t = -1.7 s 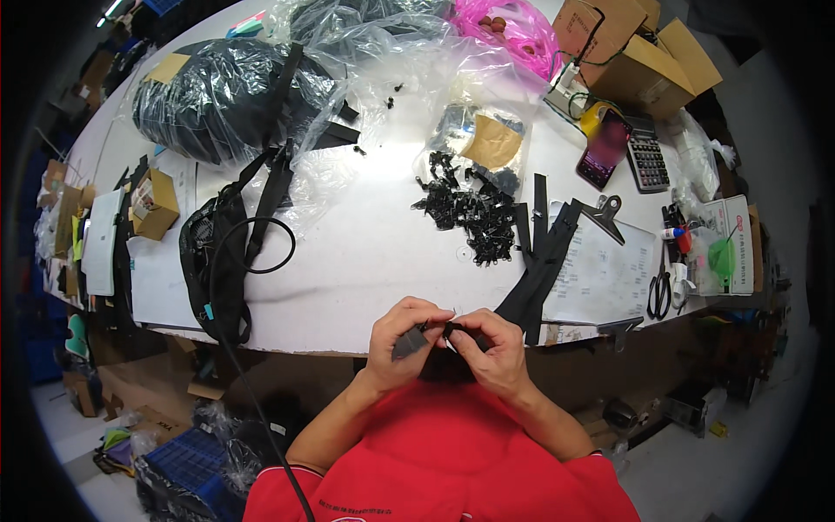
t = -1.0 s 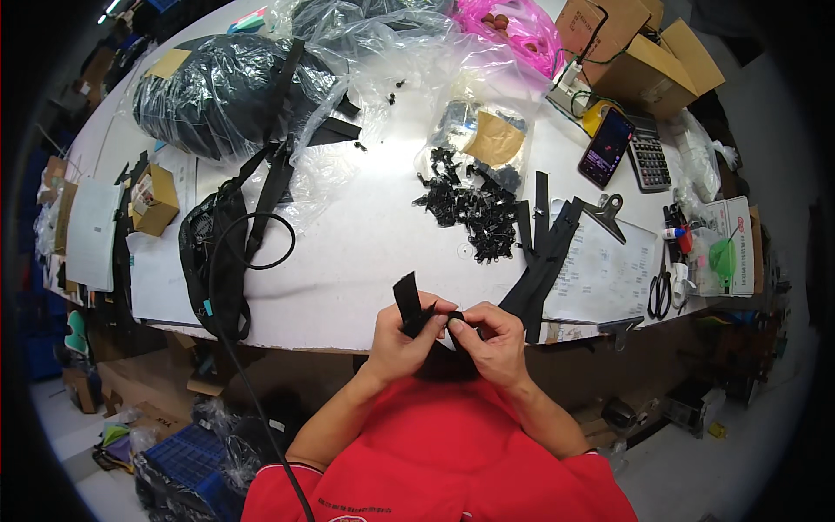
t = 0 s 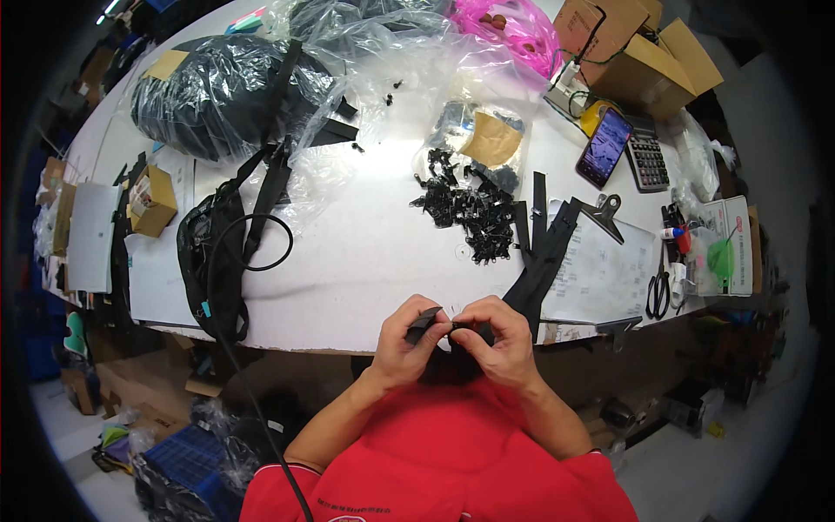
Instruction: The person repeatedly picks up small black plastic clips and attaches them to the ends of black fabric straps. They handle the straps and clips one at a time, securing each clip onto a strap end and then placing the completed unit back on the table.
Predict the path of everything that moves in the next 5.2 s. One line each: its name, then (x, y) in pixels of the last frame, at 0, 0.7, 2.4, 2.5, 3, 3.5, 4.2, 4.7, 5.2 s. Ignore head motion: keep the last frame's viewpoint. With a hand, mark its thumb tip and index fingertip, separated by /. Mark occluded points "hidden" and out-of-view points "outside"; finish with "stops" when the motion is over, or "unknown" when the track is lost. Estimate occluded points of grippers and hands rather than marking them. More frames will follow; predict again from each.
bunch of black fabric straps: (419, 326) (425, 311) (398, 315) (397, 316) (392, 314) (405, 326) (401, 328) (393, 316) (401, 316)
black fabric strap: (451, 331) (493, 326) (503, 313) (503, 313) (503, 313) hidden hidden hidden hidden
small black clip: hidden hidden (493, 258) (492, 256) (503, 254) (466, 327) stops
left hand: (446, 324)/(442, 323) (454, 331)/(465, 306) (441, 323)/(441, 316) (442, 324)/(442, 317) (435, 326)/(436, 319) (453, 334)/(450, 320) (452, 329)/(452, 312) (444, 326)/(447, 314) (449, 326)/(455, 317)
right hand: (456, 332)/(459, 320) (476, 321)/(478, 299) (505, 261)/(506, 251) (497, 263)/(499, 253) (511, 257)/(520, 235) (467, 335)/(477, 293) (470, 328)/(477, 305) (463, 330)/(462, 328) (464, 330)/(462, 330)

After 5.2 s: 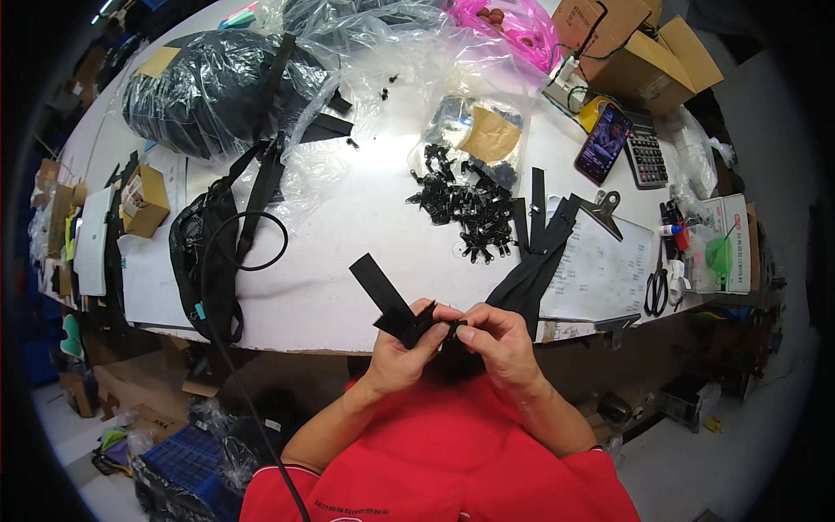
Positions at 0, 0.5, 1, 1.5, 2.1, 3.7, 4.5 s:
bunch of black fabric straps: (398, 316) (400, 324) (394, 325) (401, 320) (425, 311) (397, 320) (407, 321)
black fabric strap: (449, 335) (447, 333) (445, 334) (449, 344) (498, 322) (498, 322) hidden
small black clip: hidden hidden hidden hidden hidden (485, 274) (482, 323)
right hand: (462, 329)/(460, 329) (455, 330)/(459, 329) (450, 331)/(456, 330) (455, 338)/(460, 327) (513, 304)/(521, 284) (493, 275)/(491, 272) (487, 330)/(487, 313)

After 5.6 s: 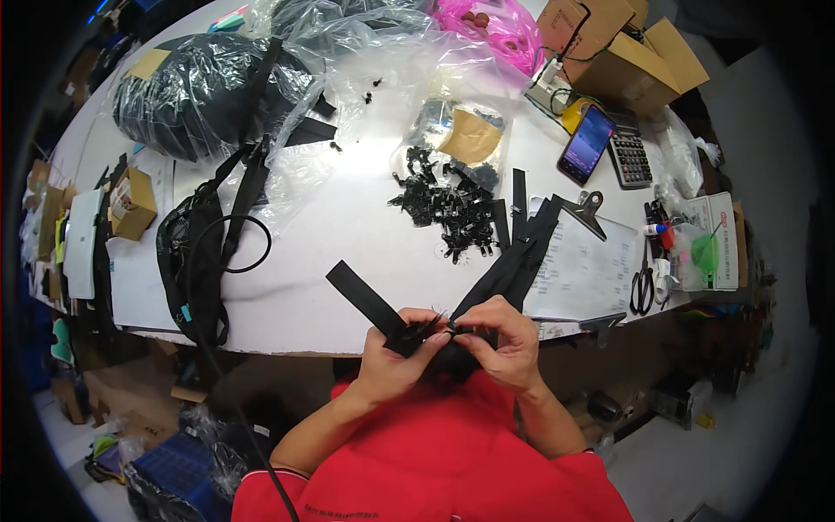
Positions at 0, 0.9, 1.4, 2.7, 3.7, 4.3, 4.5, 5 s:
bunch of black fabric straps: (393, 326) (390, 326) (383, 321) (374, 329) (408, 306) (325, 309) (341, 300) (381, 319)
black fabric strap: (441, 342) (442, 343) (436, 341) (427, 338) (488, 305) (488, 305) (488, 305) hidden
black fabric strap: hidden hidden hidden hidden hidden (471, 303) (421, 371) (421, 363)
small black clip: (454, 329) (450, 328) (447, 328) (432, 325) hidden hidden hidden hidden
left hand: (442, 338)/(438, 320) (436, 334)/(443, 319) (430, 329)/(439, 319) (419, 327)/(425, 324) (428, 318)/(443, 300) (373, 322)/(372, 312) (380, 310)/(370, 295) (432, 341)/(433, 325)
right hand: (460, 337)/(464, 320) (463, 348)/(466, 340) (449, 336)/(445, 332) (433, 330)/(436, 330) (541, 264)/(557, 247) (579, 278)/(582, 265) (480, 360)/(477, 347) (450, 336)/(447, 317)

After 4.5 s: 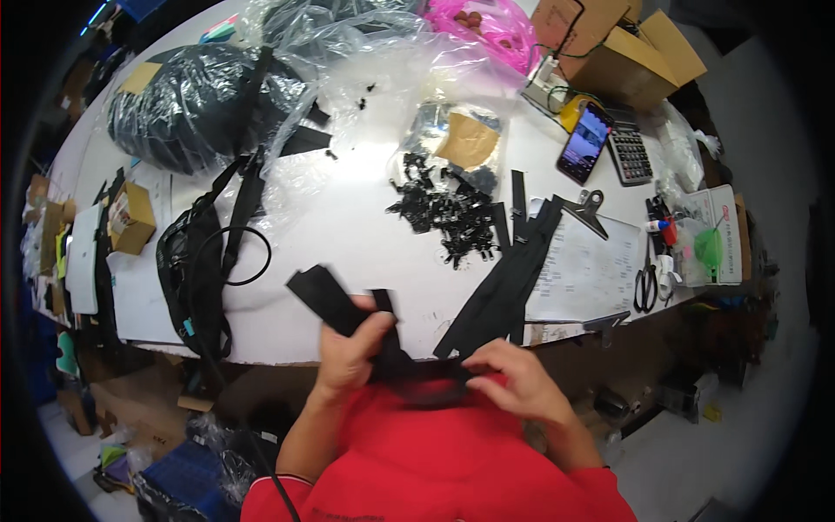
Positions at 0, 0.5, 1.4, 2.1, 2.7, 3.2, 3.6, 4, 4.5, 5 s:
bunch of black fabric straps: (342, 311) (383, 328) (348, 315) (362, 318) (383, 329) (386, 333) (388, 333) (391, 334) (391, 337) (391, 343)
black fabric strap: (424, 378) (426, 371) (409, 367) (410, 368) (408, 386) (409, 389) (410, 390) (408, 391) (433, 361) (438, 355)
small black clip: hidden hidden (438, 246) (464, 268) (466, 332) (468, 335) (475, 335) (474, 339) (467, 336) (452, 346)
left hand: (381, 319)/(370, 305) (434, 348)/(435, 332) (393, 323)/(392, 320) (417, 326)/(417, 319) (437, 340)/(438, 332) (439, 347)/(438, 337) (439, 349)/(438, 340) (441, 349)/(440, 340) (441, 352)/(440, 342) (442, 356)/(441, 342)
right hand: (483, 366)/(479, 352) (452, 344)/(448, 325) (445, 256)/(449, 244) (465, 275)/(465, 264) (462, 339)/(469, 320) (468, 343)/(469, 324) (480, 339)/(475, 322) (481, 343)/(477, 323) (472, 343)/(474, 326) (456, 352)/(466, 338)

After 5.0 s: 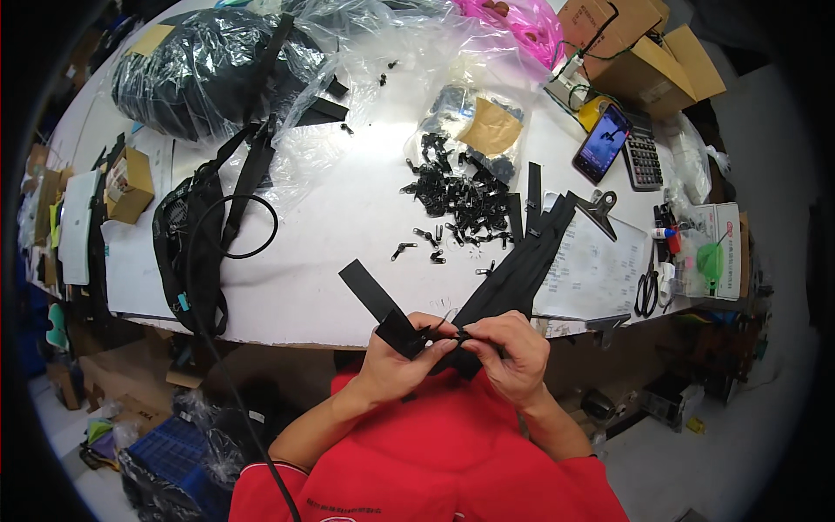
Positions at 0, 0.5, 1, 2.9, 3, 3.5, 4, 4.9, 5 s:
bunch of black fabric straps: (398, 329) (400, 329) (398, 331) (393, 320) (398, 308) (431, 322) (402, 300) (339, 319) (316, 304)
black fabric strap: (447, 345) (449, 345) (453, 345) (451, 352) (453, 355) (573, 281) stops
black fabric strap: hidden hidden hidden hidden hidden hidden (450, 325) (470, 340) (443, 337)
left hand: (450, 345)/(450, 331) (451, 344)/(450, 331) (451, 342)/(452, 328) (438, 334)/(439, 325) (439, 328)/(438, 324) (449, 333)/(468, 321) (447, 322)/(450, 309) (389, 341)/(385, 331) (367, 316)/(358, 300)
right hand: (465, 342)/(477, 329) (465, 344)/(476, 331) (466, 342)/(474, 328) (450, 342)/(458, 331) (442, 350)/(450, 341) (518, 294)/(529, 267) (458, 331)/(450, 324) (601, 314)/(606, 301) (553, 330)/(551, 319)

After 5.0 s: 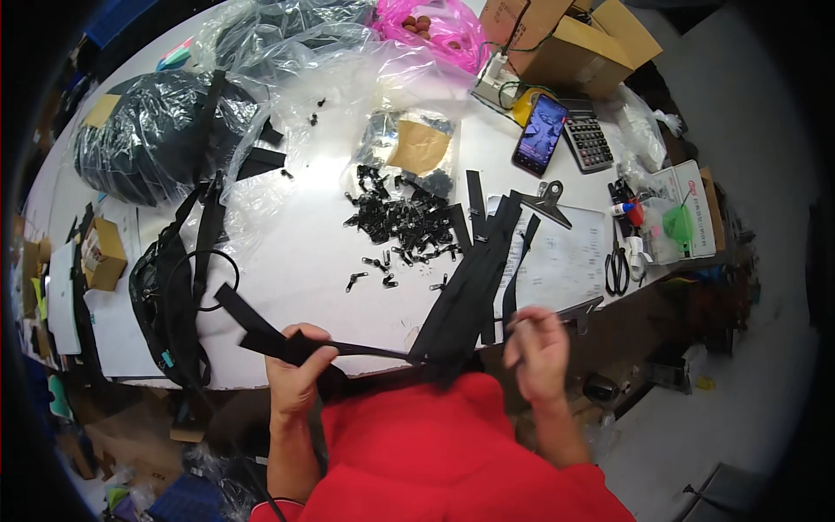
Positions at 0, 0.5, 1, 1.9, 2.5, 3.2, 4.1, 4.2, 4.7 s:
bunch of black fabric straps: (282, 345) (369, 373) (380, 377) (379, 379) (375, 370) (346, 350) (352, 350) stops
black fabric strap: (404, 356) (410, 371) (413, 375) (402, 369) (400, 369) (397, 362) (408, 362) stops
small black clip: hidden hidden hidden (446, 266) (419, 285) (425, 324) (417, 349) stops
left hand: (331, 348)/(320, 334) (410, 378)/(403, 344) (409, 378)/(409, 359) (398, 367)/(401, 353) (391, 364)/(398, 350) (396, 357)/(399, 348) (406, 355)/(400, 341) (407, 355)/(401, 342) (405, 354)/(407, 343)
right hand: (515, 330)/(512, 320) (416, 363)/(412, 353) (424, 364)/(420, 351) (453, 272)/(450, 264) (426, 289)/(427, 279) (428, 331)/(425, 315) (423, 352)/(424, 338) (423, 353)/(424, 338) (422, 362)/(426, 348)

